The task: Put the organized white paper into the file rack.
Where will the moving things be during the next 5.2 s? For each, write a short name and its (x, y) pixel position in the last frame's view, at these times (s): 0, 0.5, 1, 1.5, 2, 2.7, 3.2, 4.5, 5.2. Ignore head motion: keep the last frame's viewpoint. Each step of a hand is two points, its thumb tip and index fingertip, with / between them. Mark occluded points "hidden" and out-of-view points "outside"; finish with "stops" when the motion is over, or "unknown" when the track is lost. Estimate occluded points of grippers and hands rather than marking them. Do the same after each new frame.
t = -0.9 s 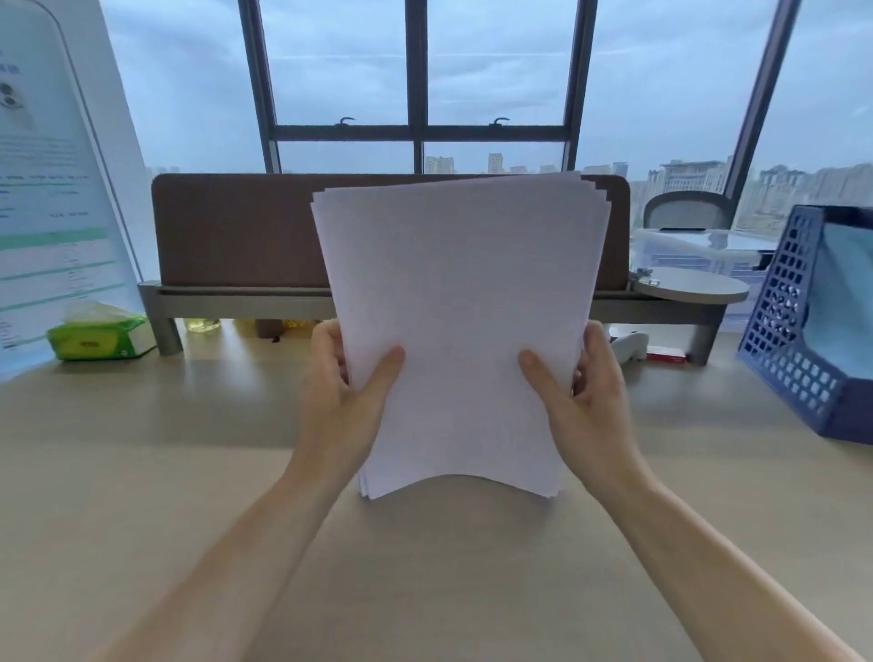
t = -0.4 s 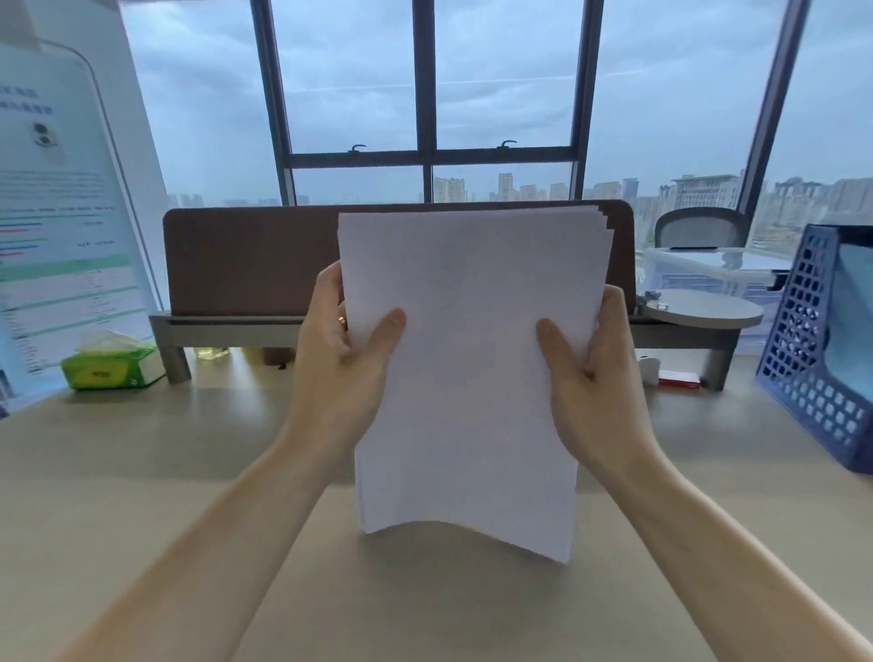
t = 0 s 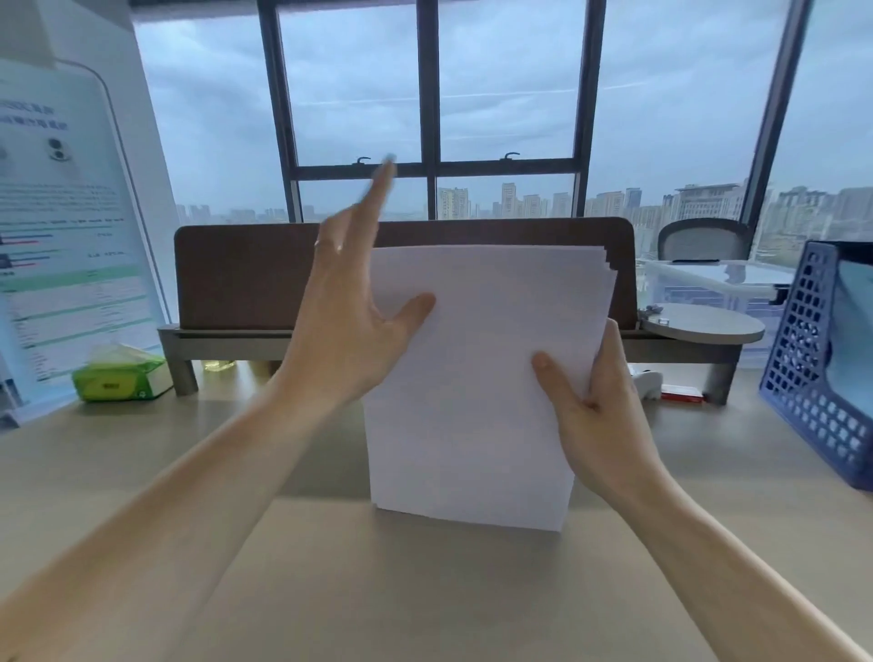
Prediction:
stack of white paper: (477, 386) (481, 359) (489, 333) (501, 390) (511, 396) outside outside outside outside
left hand: (435, 298)/(390, 171) (420, 338)/(389, 291) (423, 349)/(411, 315) (462, 413)/(405, 333) (447, 408)/(438, 372) (799, 408)/(811, 385) outside outside outside
right hand: (540, 358)/(559, 328) (556, 324)/(569, 290) (544, 369)/(572, 332) (546, 431)/(583, 377) (580, 418)/(593, 379) outside outside outside outside

